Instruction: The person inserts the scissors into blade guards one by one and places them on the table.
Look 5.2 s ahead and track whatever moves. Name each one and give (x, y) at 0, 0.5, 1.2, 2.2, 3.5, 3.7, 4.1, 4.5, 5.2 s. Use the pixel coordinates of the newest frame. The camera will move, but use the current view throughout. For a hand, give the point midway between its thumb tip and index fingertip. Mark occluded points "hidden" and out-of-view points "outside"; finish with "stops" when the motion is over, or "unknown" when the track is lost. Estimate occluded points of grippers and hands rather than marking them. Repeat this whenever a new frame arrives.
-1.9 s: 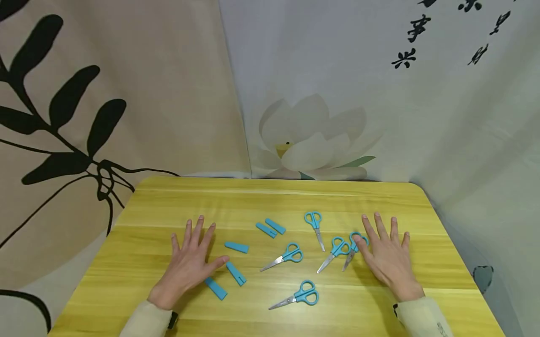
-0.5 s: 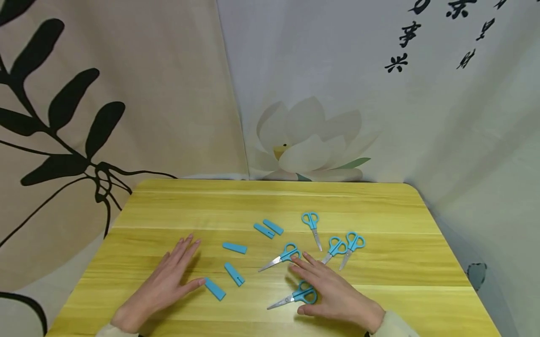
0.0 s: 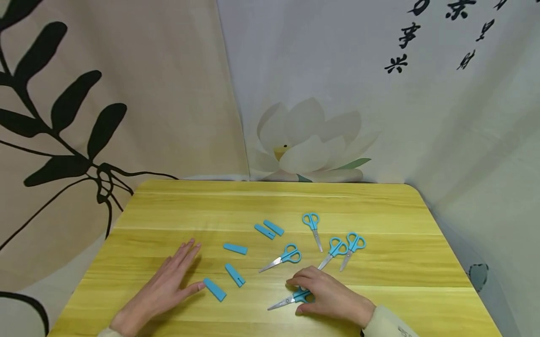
blue-handled scissors: (295, 298) (296, 299) (299, 299) (300, 276) (293, 261) (292, 262) (290, 261) stops
blue blade guard: (215, 289) (215, 289) (216, 290) (234, 277) (257, 261) (257, 261) (260, 259) (262, 258) (265, 259)
left hand: (198, 263) (198, 268) (217, 291) (235, 279) (256, 263) (258, 263) (261, 261) (263, 261) (266, 262)
right hand: (286, 298) (291, 300) (293, 302) (295, 278) (286, 261) (286, 262) (284, 261) stops

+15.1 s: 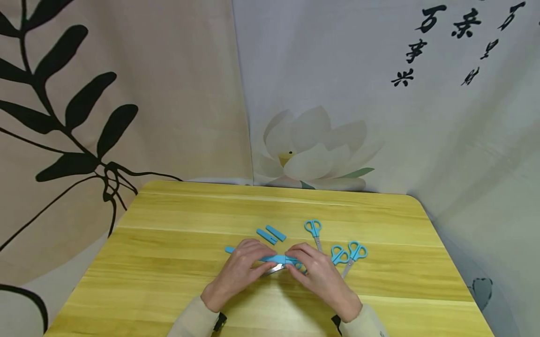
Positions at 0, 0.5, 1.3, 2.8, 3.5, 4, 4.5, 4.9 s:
blue-handled scissors: (289, 260) (283, 260) (255, 242) (231, 229) stops
blue blade guard: (273, 259) (267, 260) (239, 241) (218, 225) stops
left hand: (272, 262) (266, 262) (239, 243) (218, 226) (223, 226) (230, 249) (225, 261) (227, 265)
right hand: (280, 261) (275, 260) (290, 252) (311, 250) (315, 247) (296, 253) (274, 257) (273, 264)

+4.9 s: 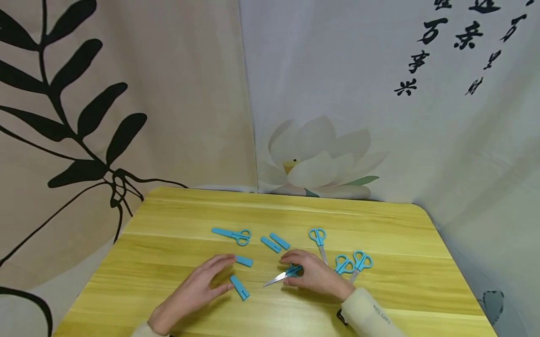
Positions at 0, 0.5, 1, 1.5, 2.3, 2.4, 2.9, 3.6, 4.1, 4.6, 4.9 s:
blue-handled scissors: (288, 273) (288, 273) (289, 272) (294, 268) (303, 267) (304, 267) (307, 270) (303, 267) stops
blue blade guard: (240, 287) (240, 287) (240, 287) (240, 287) (240, 288) (239, 288) (238, 289) (239, 285) (252, 278) (260, 270) (260, 264)
left hand: (230, 272) (233, 270) (231, 270) (233, 269) (238, 289) (237, 290) (236, 291) (239, 287) (251, 280) (257, 273) (257, 265)
right hand: (276, 271) (280, 274) (281, 274) (287, 271) (296, 269) (297, 268) (299, 272) (296, 268) stops

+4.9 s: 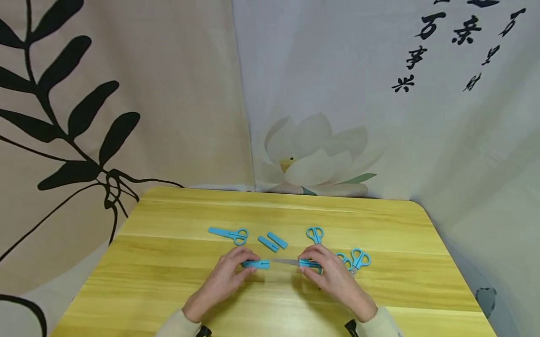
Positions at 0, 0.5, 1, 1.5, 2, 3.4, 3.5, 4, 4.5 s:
blue blade guard: (256, 265) (259, 262) (261, 262) (269, 262) stops
left hand: (254, 265) (257, 263) (260, 262) (267, 263) stops

